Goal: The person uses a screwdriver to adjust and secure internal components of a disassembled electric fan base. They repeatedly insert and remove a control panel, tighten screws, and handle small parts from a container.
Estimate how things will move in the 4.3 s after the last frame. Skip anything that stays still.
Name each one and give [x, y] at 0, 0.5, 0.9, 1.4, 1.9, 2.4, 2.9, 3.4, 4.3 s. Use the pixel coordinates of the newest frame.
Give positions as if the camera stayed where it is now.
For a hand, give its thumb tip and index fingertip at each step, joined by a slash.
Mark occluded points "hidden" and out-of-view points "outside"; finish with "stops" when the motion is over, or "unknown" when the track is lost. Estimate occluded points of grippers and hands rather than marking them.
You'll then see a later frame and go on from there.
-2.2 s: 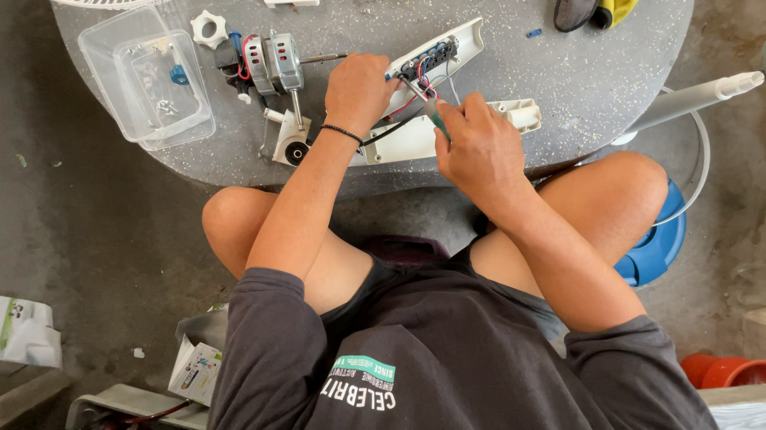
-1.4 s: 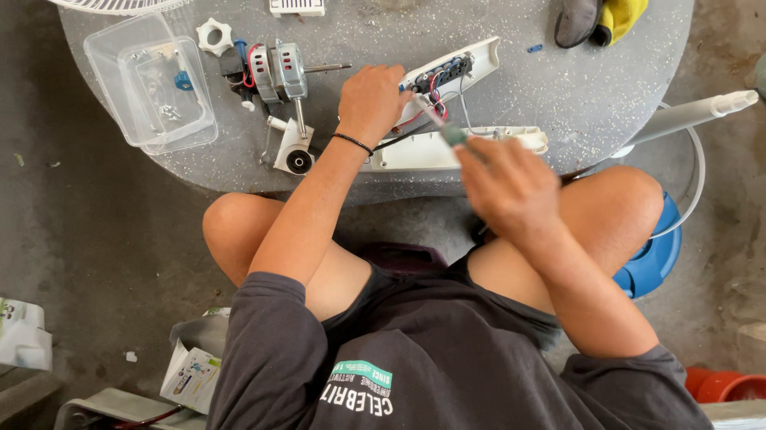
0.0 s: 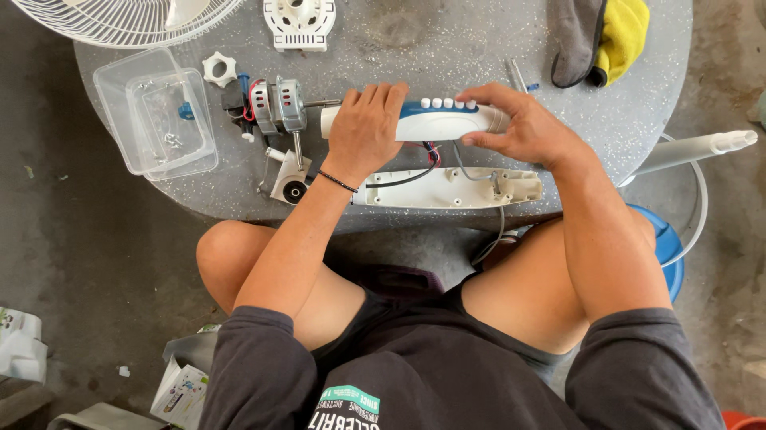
green-handled screwdriver: [519, 86] [519, 86] [519, 86] [519, 86] [519, 86] [529, 114] [568, 80] [422, 185] [420, 182]
left hand: [393, 118]/[400, 92] [391, 108]/[399, 87] [396, 104]/[399, 89] [394, 102]/[397, 91] [397, 118]/[400, 93] [399, 128]/[391, 121] stops
right hand: [465, 144]/[459, 101] [468, 144]/[481, 99] [464, 148]/[465, 87] [464, 146]/[465, 91] [469, 131]/[481, 85] [513, 116]/[532, 105] [577, 113]/[593, 93] [446, 196]/[450, 178] [447, 192]/[449, 173]

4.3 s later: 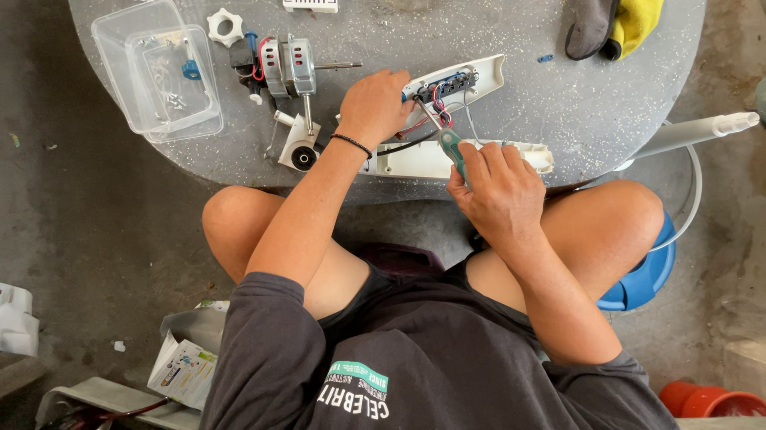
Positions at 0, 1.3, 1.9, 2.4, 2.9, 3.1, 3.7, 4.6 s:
green-handled screwdriver: [448, 141] [464, 138] [518, 114] [514, 114] [513, 110] [513, 109] [543, 105] [528, 83]
white control panel housing with buttons: [433, 91] [433, 87] [437, 91] [435, 93] [434, 91] [434, 91] [436, 91] [419, 99]
left hand: [413, 106]/[401, 92] [412, 104]/[400, 92] [413, 108]/[400, 94] [414, 110]/[401, 96] [414, 109]/[403, 96] [416, 109]/[403, 97] [414, 108]/[402, 93] [313, 92]/[302, 85]
right hand: [460, 166]/[464, 145] [483, 161]/[485, 138] [527, 137]/[531, 118] [523, 140]/[526, 119] [517, 129]/[527, 110] [518, 127]/[529, 108] [548, 120]/[563, 105] [537, 112]/[553, 84]

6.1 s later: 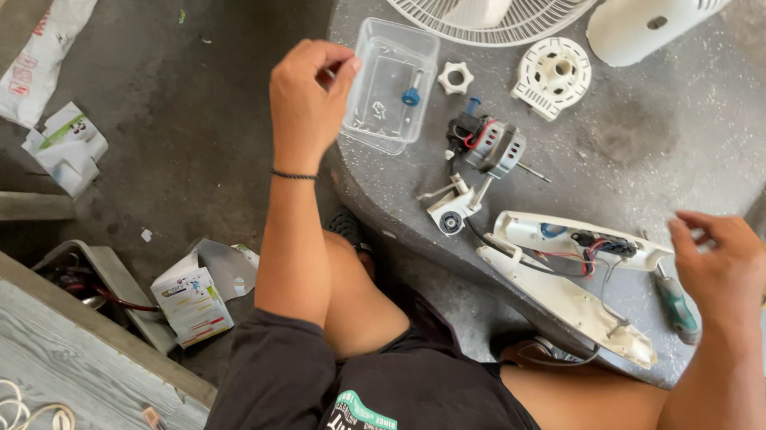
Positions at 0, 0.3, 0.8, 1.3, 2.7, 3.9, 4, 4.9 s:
clear plastic container: [390, 84] [390, 84] [390, 84] [410, 75] [410, 110] [671, 174] [655, 175] [690, 168]
bolt with blue knob: [412, 94] [412, 94] [412, 94] [412, 94] [414, 128] [654, 198] [640, 196] [667, 191]
left hand: [356, 61]/[349, 57] [318, 53]/[310, 47] [348, 53]/[339, 45] [385, 15]/[379, 10] [370, 88]/[367, 87] [659, 134]/[654, 134] [642, 141]/[639, 138] [545, 177]/[545, 167]
right hand: [680, 231]/[688, 224] [600, 155]/[606, 132] [594, 153]/[592, 144] [592, 155]/[590, 146] [588, 156]/[585, 149] [757, 283]/[764, 288] [750, 279]/[758, 283] [739, 270]/[747, 269]

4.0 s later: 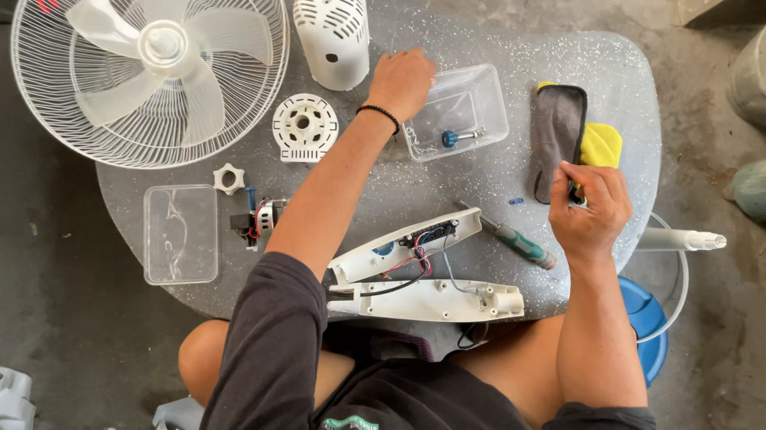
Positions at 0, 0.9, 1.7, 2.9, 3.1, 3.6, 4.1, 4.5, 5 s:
clear plastic container: [452, 112] [446, 110] [446, 110] [446, 110] [446, 110] [446, 110] [446, 110] [457, 124] [474, 203]
bolt with blue knob: [454, 137] [447, 137] [447, 137] [447, 137] [447, 137] [447, 137] [447, 137] [454, 148] [464, 221]
small silver screw: hidden [374, 152] [330, 174] [374, 231] [352, 207] hidden hidden hidden hidden
left hand: [430, 84]/[428, 80] [375, 167]/[369, 159] [321, 181]/[328, 170] [371, 234]/[369, 227] [350, 211]/[345, 196] [353, 152]/[359, 140] [393, 141]/[378, 126] [408, 141]/[408, 134] [413, 210]/[416, 174]
right hand: [561, 169]/[565, 171] [550, 165]/[552, 164] [543, 169]/[543, 167] [527, 180]/[530, 181] [529, 180]/[532, 181] [530, 183]/[536, 180] [525, 181]/[531, 174] [516, 180]/[522, 173] [495, 231]/[475, 210]

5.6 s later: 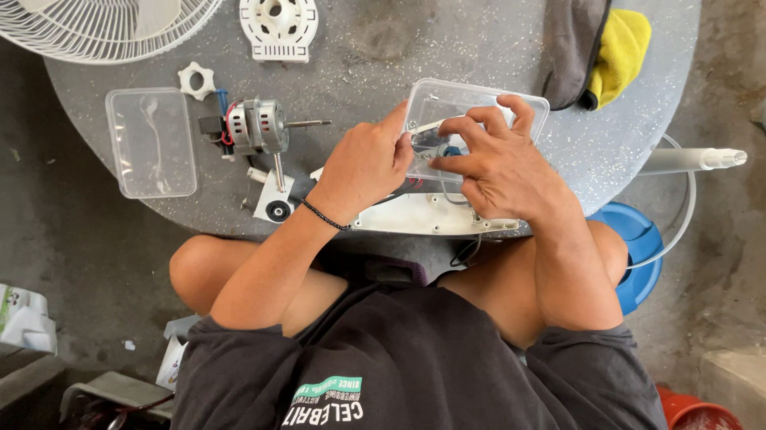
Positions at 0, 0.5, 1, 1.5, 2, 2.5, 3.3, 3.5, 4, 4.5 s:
clear plastic container: [474, 131] [461, 137] [449, 145] [451, 155] [450, 150] [461, 158] [470, 157] [469, 170] [471, 156] [474, 162]
bolt with blue knob: [452, 154] [441, 163] [446, 143] [466, 139] [466, 133] [476, 143] [511, 145] [512, 143] [514, 140] [522, 148]
left hand: [407, 139]/[411, 100] [397, 145]/[405, 112] [396, 149]/[396, 150] [387, 166]/[408, 134] [382, 161]/[401, 128] [391, 168]/[412, 129] [394, 165]/[413, 128] [394, 166]/[415, 129] [396, 161]/[411, 128] [397, 162]/[414, 121]
right hand: [471, 182]/[438, 167] [477, 182]/[439, 164] [462, 148]/[459, 131] [462, 199]/[453, 194] [444, 192]/[441, 184] [442, 200]/[439, 193] [449, 198]/[443, 192] [446, 202]/[436, 195] [457, 184]/[457, 173] [530, 137]/[552, 139]

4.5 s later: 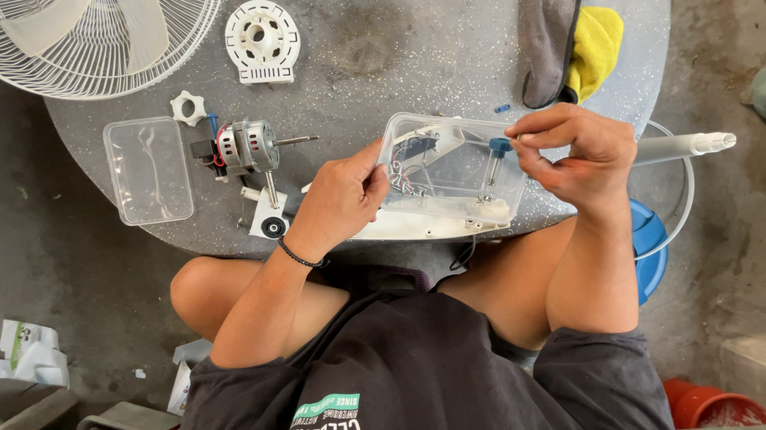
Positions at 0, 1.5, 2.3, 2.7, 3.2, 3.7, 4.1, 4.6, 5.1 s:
green-handled screwdriver: [517, 167] [517, 167] [517, 167] [517, 167] [515, 148] [514, 138] [556, 148] [490, 243] [470, 249]
clear plastic container: [452, 167] [457, 146] [434, 40] stops
bolt with blue knob: [498, 152] [502, 124] [466, 27] [465, 18] stops
small silver screw: [517, 136] [561, 109] [545, 84] [455, 139] [436, 149] [364, 155] [319, 189] [380, 204] [387, 211]
left hand: [384, 172]/[397, 132] [387, 158]/[400, 114] [388, 63]/[378, 62] [438, 144]/[440, 136] [424, 150]/[436, 149] [351, 161]/[363, 156] [309, 196]/[317, 186] [371, 204]/[384, 200] [376, 211]/[388, 206]
right hand: [509, 140]/[529, 141] [561, 110]/[576, 105] [546, 87]/[560, 72] [460, 142]/[480, 105] [451, 157]/[480, 107] [522, 162]/[534, 129] [576, 164]/[589, 147] [509, 254]/[514, 234] [492, 260]/[496, 239]

